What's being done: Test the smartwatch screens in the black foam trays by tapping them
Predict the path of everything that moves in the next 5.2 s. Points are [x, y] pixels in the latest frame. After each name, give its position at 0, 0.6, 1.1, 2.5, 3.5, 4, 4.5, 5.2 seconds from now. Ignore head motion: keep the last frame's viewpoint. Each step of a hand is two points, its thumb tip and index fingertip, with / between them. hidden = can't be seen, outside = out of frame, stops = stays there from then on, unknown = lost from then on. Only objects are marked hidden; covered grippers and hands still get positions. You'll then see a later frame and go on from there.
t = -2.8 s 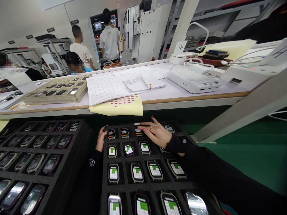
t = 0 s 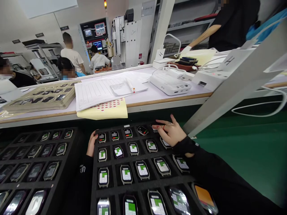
left hand: [98, 134]/[98, 130] [98, 134]/[98, 130] [98, 134]/[98, 130] [95, 148]/[97, 140] [96, 152]/[97, 140] [97, 153]/[97, 141] stops
right hand: [158, 126]/[153, 132] [164, 127]/[156, 131] [175, 145]/[165, 147] [162, 146]/[151, 147] [149, 148]/[140, 148] [137, 151]/[128, 153] [138, 151]/[128, 150] [122, 160]/[112, 157]

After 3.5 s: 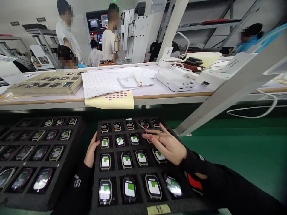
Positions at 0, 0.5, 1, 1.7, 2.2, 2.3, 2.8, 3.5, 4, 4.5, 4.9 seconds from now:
left hand: [99, 139]/[99, 130] [100, 140]/[100, 130] [101, 140]/[99, 130] [102, 141]/[99, 131] [102, 141]/[99, 132] [103, 142]/[99, 132] [102, 143]/[99, 132] [102, 151]/[99, 135] [105, 160]/[98, 136] [99, 150]/[99, 136] [97, 145]/[99, 136]
right hand: [151, 137]/[141, 138] [139, 140]/[130, 142] [140, 139]/[131, 138] [124, 146]/[115, 144] [129, 145]/[119, 141] [129, 146]/[118, 141] [134, 152]/[122, 150] [138, 159]/[123, 155] [140, 157]/[126, 154] [158, 159]/[142, 153] [153, 163]/[139, 159]

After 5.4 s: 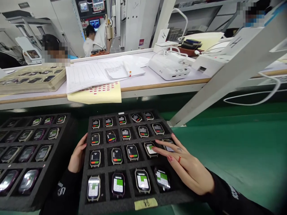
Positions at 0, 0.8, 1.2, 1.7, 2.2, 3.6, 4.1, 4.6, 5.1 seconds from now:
right hand: [168, 157]/[153, 148] [190, 156]/[174, 146] [189, 155]/[173, 144] [210, 168]/[190, 160] [223, 189]/[197, 172] [176, 190]/[155, 177] [160, 190]/[140, 180] [157, 193]/[139, 185] [139, 196]/[120, 188]

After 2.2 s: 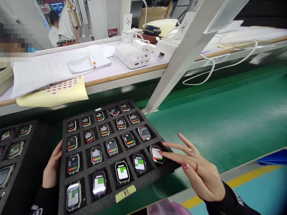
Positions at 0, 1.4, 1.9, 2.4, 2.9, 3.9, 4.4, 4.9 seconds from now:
left hand: [62, 149]/[65, 139] [63, 151]/[65, 140] [64, 152]/[66, 141] [64, 153]/[66, 141] stops
right hand: [180, 162]/[161, 154] [146, 175]/[128, 170] [134, 180]/[115, 177] [132, 183]/[115, 182] [114, 194]/[94, 194] [88, 212]/[68, 210] outside [127, 185]/[108, 179]

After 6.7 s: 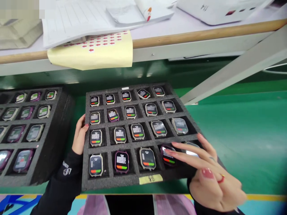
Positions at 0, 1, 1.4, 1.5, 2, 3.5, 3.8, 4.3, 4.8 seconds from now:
black foam tray of smartwatches: [134, 121] [132, 123] [134, 124] [132, 123] [119, 108] [117, 108] stops
left hand: [88, 124]/[86, 114] [80, 152]/[86, 138] [94, 195]/[77, 157] [95, 185]/[78, 153] [87, 153]/[74, 137] [71, 143]/[72, 132] stops
right hand: [201, 165]/[172, 155] [146, 190]/[124, 176] [219, 157]/[208, 139] unknown

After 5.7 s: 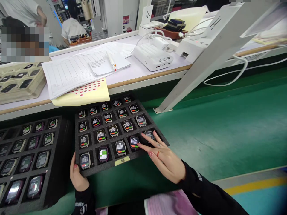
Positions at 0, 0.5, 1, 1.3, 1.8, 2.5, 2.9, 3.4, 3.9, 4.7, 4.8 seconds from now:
black foam tray of smartwatches: [111, 123] [111, 123] [112, 125] [111, 124] [111, 124] [111, 125] [111, 125] [112, 127] [117, 134] stops
left hand: [77, 163]/[75, 153] [77, 163]/[75, 153] [76, 164]/[76, 153] [78, 163]/[76, 152] [86, 161]/[76, 150] [85, 162]/[76, 150] [82, 159]/[77, 150] [76, 164]/[78, 153] [82, 156]/[81, 147] [85, 151]/[81, 143] [86, 151]/[82, 142]
right hand: [150, 152]/[136, 146] [150, 146]/[141, 134] [134, 154]/[123, 145] [134, 157]/[120, 150] [141, 155]/[129, 153] [166, 147]/[152, 141] [160, 133]/[154, 125] [159, 135]/[151, 129] [171, 148]/[165, 133] [140, 153]/[129, 141] [134, 156]/[122, 143]

